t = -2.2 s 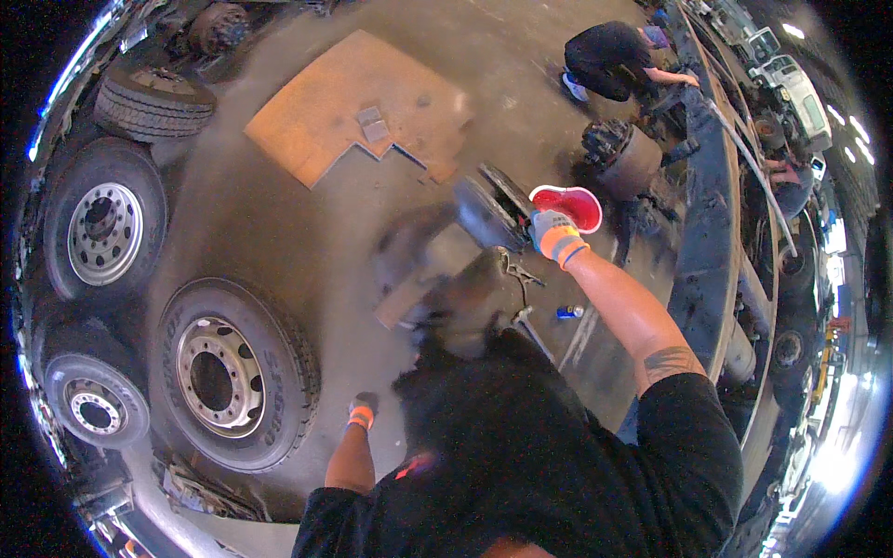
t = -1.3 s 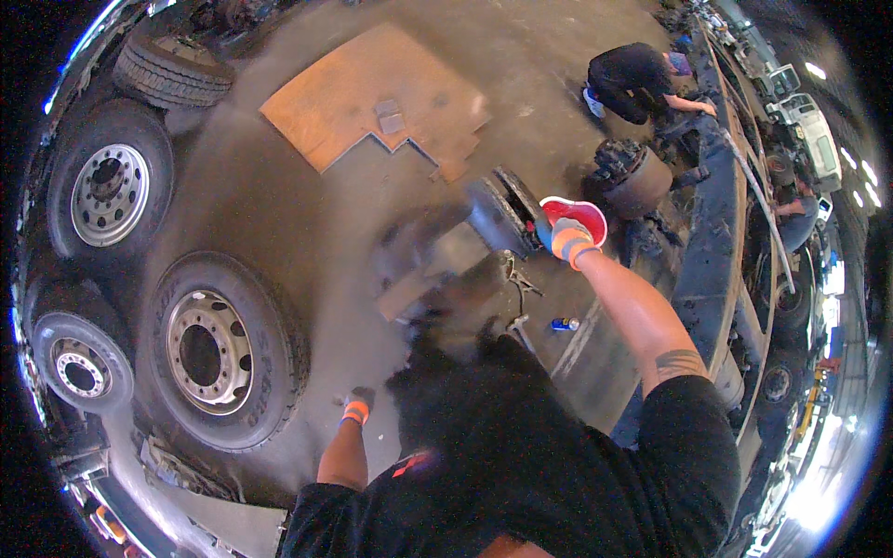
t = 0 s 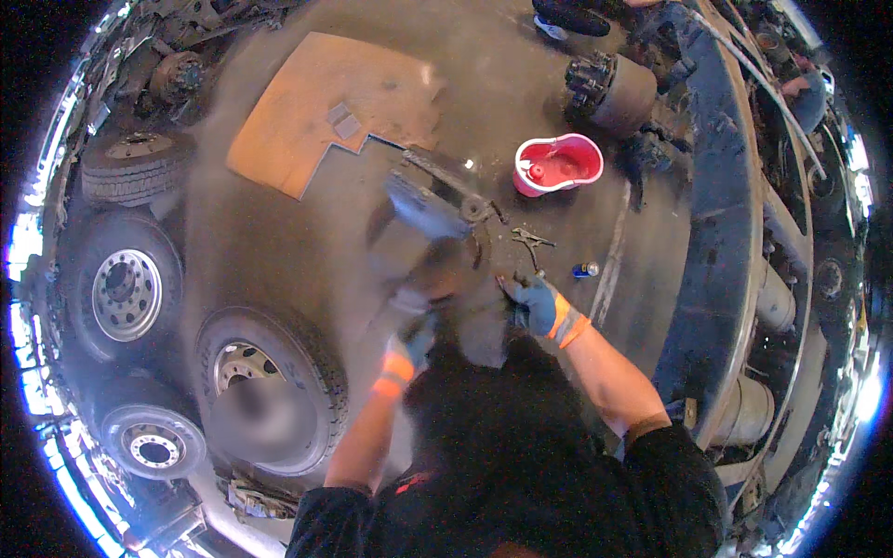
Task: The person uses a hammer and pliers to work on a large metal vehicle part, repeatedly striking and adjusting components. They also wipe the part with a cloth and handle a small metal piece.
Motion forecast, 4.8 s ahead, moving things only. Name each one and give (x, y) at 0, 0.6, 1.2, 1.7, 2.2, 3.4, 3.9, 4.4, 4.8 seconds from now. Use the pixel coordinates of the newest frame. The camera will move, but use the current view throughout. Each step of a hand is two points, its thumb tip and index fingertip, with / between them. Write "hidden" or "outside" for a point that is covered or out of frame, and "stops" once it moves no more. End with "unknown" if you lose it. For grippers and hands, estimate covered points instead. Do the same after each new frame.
grooved cylindrical metal part: (476, 208) (466, 210) (469, 206) (474, 224) (460, 190) (457, 189) (454, 181) (518, 229) (494, 225)
long black vise handle: (495, 212) (495, 212) (495, 212) (495, 212) (489, 205) (478, 230) (486, 165) hidden hidden
left hand: (433, 328)/(430, 321) (480, 222)/(462, 200) (486, 218)/(474, 197) (499, 230)/(484, 210) (467, 198)/(449, 190) (472, 201)/(468, 191) (455, 199)/(450, 189) (502, 254)/(507, 246) (488, 248)/(499, 236)
right hand: (505, 285)/(499, 280) (543, 274)/(543, 272) (515, 267)/(516, 263) (518, 267)/(521, 264) (506, 205)/(502, 197) (429, 140)/(426, 146) (514, 108)/(501, 110) (506, 203)/(490, 195) (494, 238)/(492, 216)

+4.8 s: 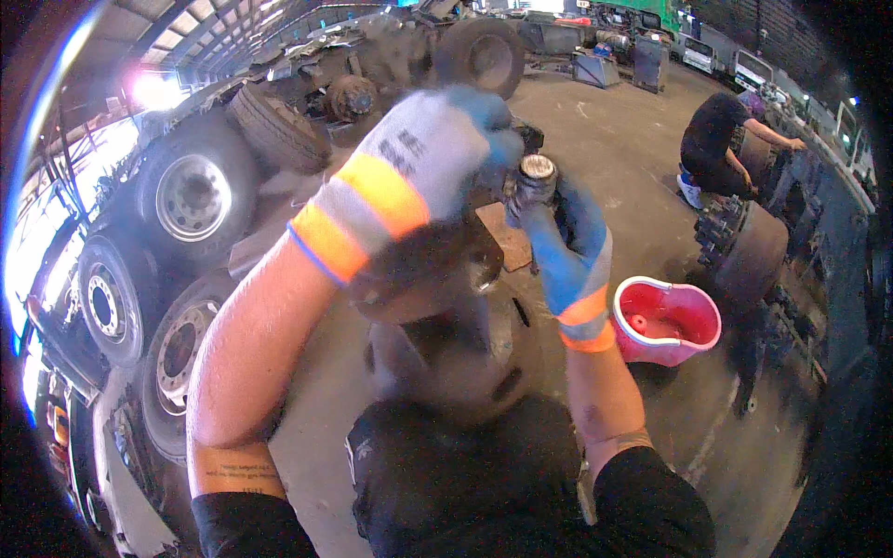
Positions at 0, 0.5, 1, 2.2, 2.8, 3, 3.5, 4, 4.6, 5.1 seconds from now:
grooved cylindrical metal part: (534, 186) (512, 158) (514, 156) (505, 131) (502, 139) (499, 141) (496, 139) (499, 119) (492, 134) (487, 139)
long black vise handle: hidden hidden hidden (561, 234) (532, 216) (540, 232) (616, 155) (517, 99) (528, 229) (518, 237)
left hand: (494, 173)/(526, 151) (472, 111)/(476, 83) (508, 138)/(504, 118) (458, 105)/(474, 93) (483, 101)/(478, 100) (485, 101)/(479, 91) (478, 92)/(471, 83) (491, 93)/(481, 98) (474, 111)/(484, 99) (469, 100)/(469, 100)
right hand: (525, 205)/(536, 169) (495, 171)/(522, 150) (478, 156)/(513, 130) (491, 150)/(516, 146) (533, 245)/(532, 255) (541, 278)/(547, 286) (711, 141)/(730, 122) (494, 26)/(489, 16) (532, 253)/(524, 259) (518, 274)/(512, 276)

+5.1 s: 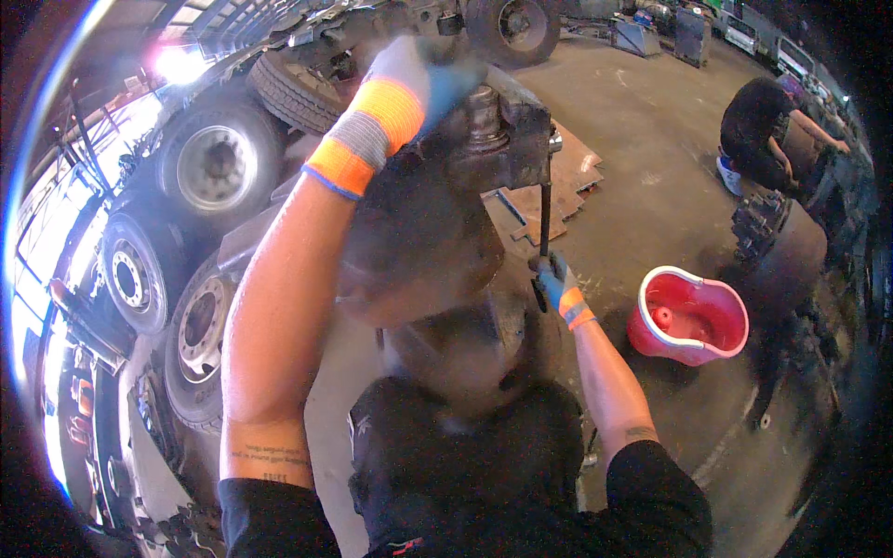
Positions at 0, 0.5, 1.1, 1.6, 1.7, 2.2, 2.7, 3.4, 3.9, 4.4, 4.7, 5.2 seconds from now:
ball-peen hammer: (576, 528) (576, 528) (576, 528) (576, 528) (576, 528) (575, 487) (578, 483) (542, 550) outside outside outside outside
flat steel bar: hidden hidden hidden hidden hidden hidden (505, 458) (571, 301) (637, 283) (639, 263) (653, 257) (655, 247)
long black vise handle: (544, 216) (556, 215) (598, 224) (601, 242) (578, 230) (558, 236) stops
left hand: (468, 68)/(471, 67) (470, 62)/(469, 59) (498, 63)/(492, 67) (429, 48)/(427, 32) (429, 123)/(428, 93) (503, 465)/(500, 463) (521, 491)/(521, 482) (631, 508)/(693, 459) (680, 431)/(693, 389) (690, 404)/(712, 341) (717, 394)/(733, 336) (715, 408)/(734, 341)
right hand: (541, 257)/(535, 258) (561, 278)/(552, 287) (603, 304)/(609, 323) (597, 320)/(604, 334) (594, 333)/(593, 335) (583, 498)/(588, 494) (574, 500)/(580, 497) (531, 556)/outside outside outside outside outside

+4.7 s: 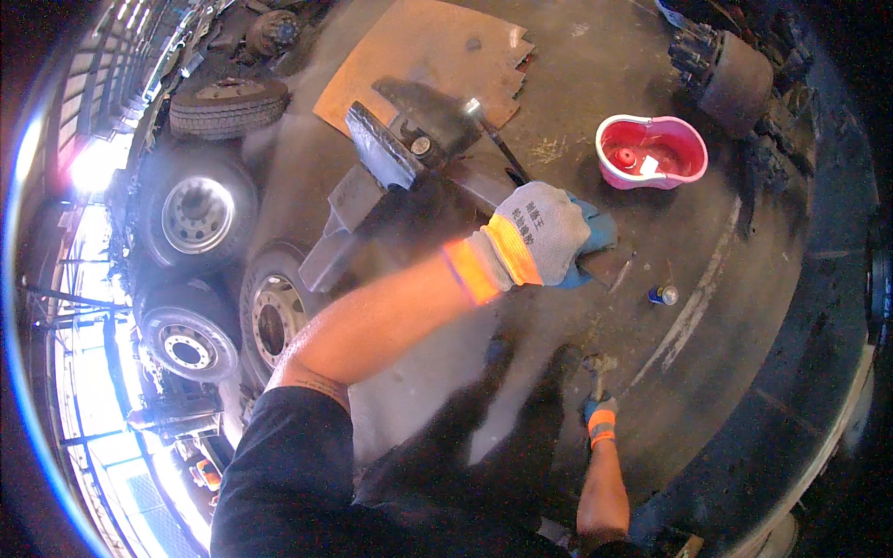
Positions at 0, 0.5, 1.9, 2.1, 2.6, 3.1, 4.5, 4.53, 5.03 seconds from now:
ball-peen hammer: (599, 381) (589, 389) (647, 332) (723, 393) (705, 412) (650, 416) (643, 348) (652, 364) (634, 411)
flat steel bar: (527, 220) (524, 222) (528, 202) (530, 218) (540, 232) (519, 227) (523, 208) (531, 218) (521, 300)
left hand: (573, 266)/(573, 242) (568, 273)/(565, 250) (578, 237)/(583, 214) (577, 240)/(585, 214) (593, 277)/(595, 257) (567, 276)/(567, 253) (585, 249)/(582, 230) (586, 258)/(580, 239) (544, 333)/(546, 322)
right hand: (589, 401)/(593, 395) (582, 407)/(587, 405) (669, 379)/(644, 351) (727, 391)/(692, 379) (721, 404)/(698, 391) (652, 427)/(647, 416) (683, 364)/(651, 354) (682, 369)/(650, 360) (644, 409)/(633, 413)

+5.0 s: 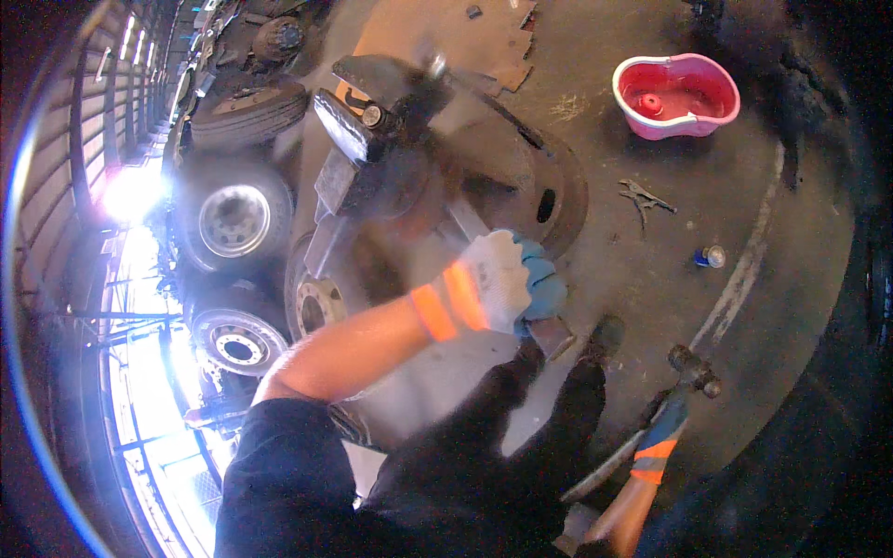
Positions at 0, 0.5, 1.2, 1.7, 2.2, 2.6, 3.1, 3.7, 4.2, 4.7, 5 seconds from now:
ball-peen hammer: (677, 393) (604, 404) (542, 425) (498, 437) (475, 387) outside (519, 422) (567, 400) (600, 391) (665, 380) (714, 320)
flat steel bar: (502, 269) (436, 235) (427, 243) (424, 239) (414, 240) (407, 224) (430, 274) (485, 248) (491, 174) (512, 151) (498, 132)
left hand: (535, 308)/(534, 294) (456, 288)/(456, 274) (435, 299)/(447, 272) (446, 290)/(445, 273) (428, 275)/(429, 259) (433, 275)/(426, 253) (441, 317)/(454, 303) (521, 294)/(532, 269) (554, 192)/(548, 165) (558, 163)/(548, 142) (556, 152)/(556, 123)
right hand: (683, 394)/(671, 398) (608, 406)/(594, 406) (527, 432)/(540, 416) (492, 452)/(493, 421) (468, 386)/(481, 361) (479, 477)/(494, 448) (518, 428)/(520, 420) (563, 400)/(565, 397) (598, 392)/(589, 396) (659, 384)/(650, 384) (723, 306)/(689, 318)

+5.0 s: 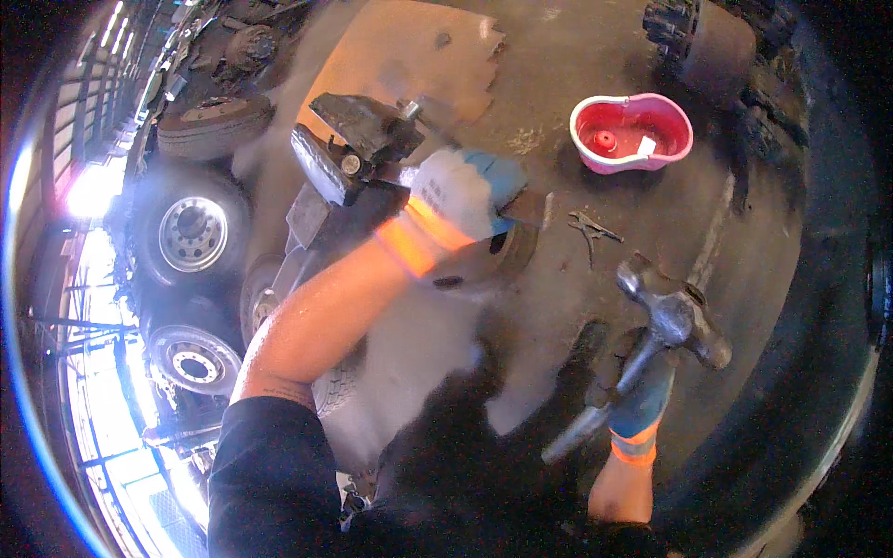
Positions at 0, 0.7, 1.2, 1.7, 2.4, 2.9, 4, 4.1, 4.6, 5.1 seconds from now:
ball-peen hammer: (649, 349) (768, 449) (696, 373) (607, 366) (565, 279) (560, 278) (535, 297) (532, 292) (542, 284) (548, 274)
flat steel bar: (463, 193) (447, 185) (496, 270) (524, 315) (454, 245) (447, 241) (468, 260) (466, 256) (467, 245) (469, 232)
left hand: (513, 211)/(515, 186) (500, 201)/(489, 185) (533, 296)/(534, 280) (549, 349)/(544, 345) (476, 261)/(476, 251) (471, 261)/(468, 248) (482, 250)/(479, 250) (476, 242)/(471, 242) (482, 226)/(472, 222) (479, 200)/(473, 193)
right hand: (656, 338)/(626, 348) (763, 374)/(753, 334) (701, 350)/(705, 326) (572, 375)/(585, 354) (510, 288)/(527, 283) (506, 291)/(524, 285) (506, 297)/(499, 293) (500, 293)/(494, 291) (509, 283)/(507, 282) (525, 269)/(520, 268)

